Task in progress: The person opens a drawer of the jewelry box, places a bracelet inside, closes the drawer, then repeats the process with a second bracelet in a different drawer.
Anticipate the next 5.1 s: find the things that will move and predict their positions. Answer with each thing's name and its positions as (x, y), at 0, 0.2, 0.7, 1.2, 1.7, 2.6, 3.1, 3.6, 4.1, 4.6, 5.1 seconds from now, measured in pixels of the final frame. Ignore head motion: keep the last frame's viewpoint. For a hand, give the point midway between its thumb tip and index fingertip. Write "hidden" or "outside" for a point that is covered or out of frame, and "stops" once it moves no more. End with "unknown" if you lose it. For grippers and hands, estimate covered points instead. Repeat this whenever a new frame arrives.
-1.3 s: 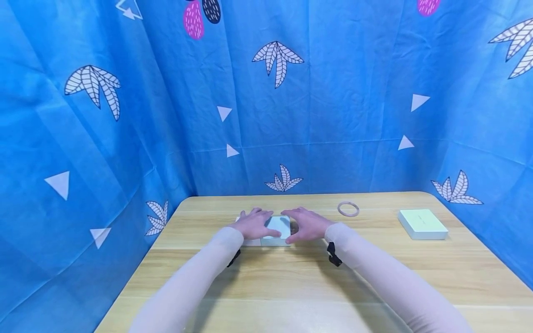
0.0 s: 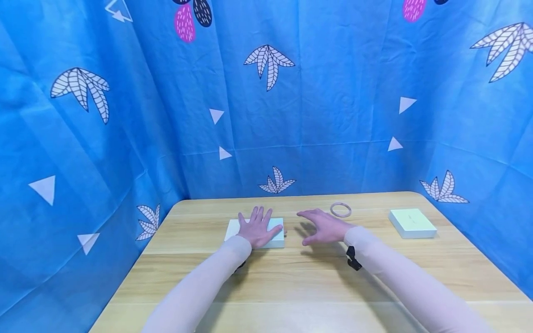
pale green jewelry box with pink drawer: (412, 223) (412, 223) (412, 223) (412, 223) (412, 223) (408, 225) (409, 224) (409, 224) (407, 224) (406, 224) (397, 223)
right hand: (297, 229) (302, 229) (326, 225) (350, 223) (369, 223) (392, 224) (402, 224) (402, 224) (402, 224) (399, 224) (388, 221)

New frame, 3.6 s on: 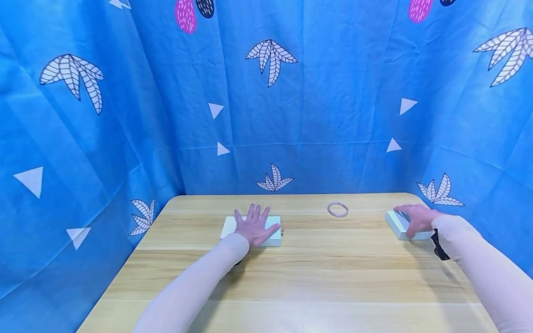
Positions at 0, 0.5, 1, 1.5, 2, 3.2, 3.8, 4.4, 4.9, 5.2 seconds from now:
pale green jewelry box with pink drawer: (408, 226) (406, 225) (405, 225) (396, 224) (386, 223) (362, 229) (348, 234) (342, 238) stops
right hand: (399, 224) (399, 225) (396, 225) (386, 222) (375, 222) (351, 227) (339, 233) (333, 237) (330, 237) (328, 238)

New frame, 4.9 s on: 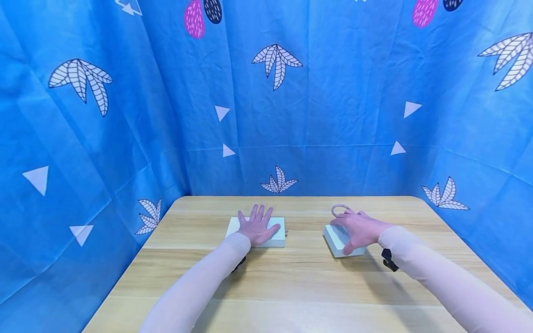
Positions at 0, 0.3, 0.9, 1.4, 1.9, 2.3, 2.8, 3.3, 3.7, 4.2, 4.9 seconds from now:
pale green jewelry box with pink drawer: (344, 240) (342, 241) (341, 242) (340, 242) (339, 242) (339, 242) (338, 241) (335, 240) (331, 240) (327, 240) (323, 243)
right hand: (334, 239) (332, 239) (331, 240) (330, 241) (328, 242) (329, 241) (326, 240) (324, 239) (324, 239) stops

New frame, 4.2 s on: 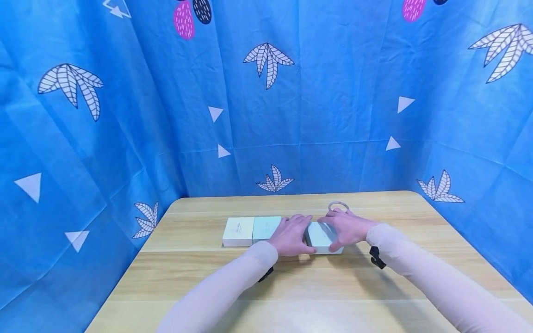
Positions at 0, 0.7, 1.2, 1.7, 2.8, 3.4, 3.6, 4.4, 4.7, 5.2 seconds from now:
left hand: (313, 233) (308, 237) (308, 238) (310, 236) (310, 221) stops
right hand: (321, 237) (318, 240) (317, 240) (318, 240) (317, 240) (317, 239) (317, 239) (329, 238) stops

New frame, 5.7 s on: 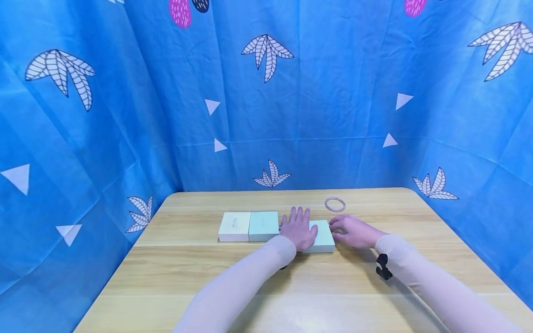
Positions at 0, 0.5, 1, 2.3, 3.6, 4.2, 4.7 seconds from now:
right hand: (327, 235) (329, 237) (330, 238) (332, 239) (340, 239) (346, 237) (349, 237)

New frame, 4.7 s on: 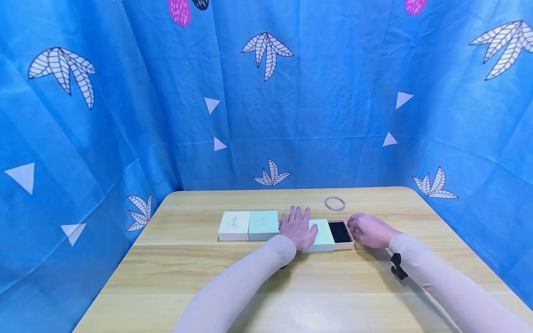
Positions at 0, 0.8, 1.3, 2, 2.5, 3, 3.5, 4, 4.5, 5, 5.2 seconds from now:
right hand: (348, 236) (351, 235) (350, 233) (345, 213) (335, 205) (330, 204) (327, 204) stops

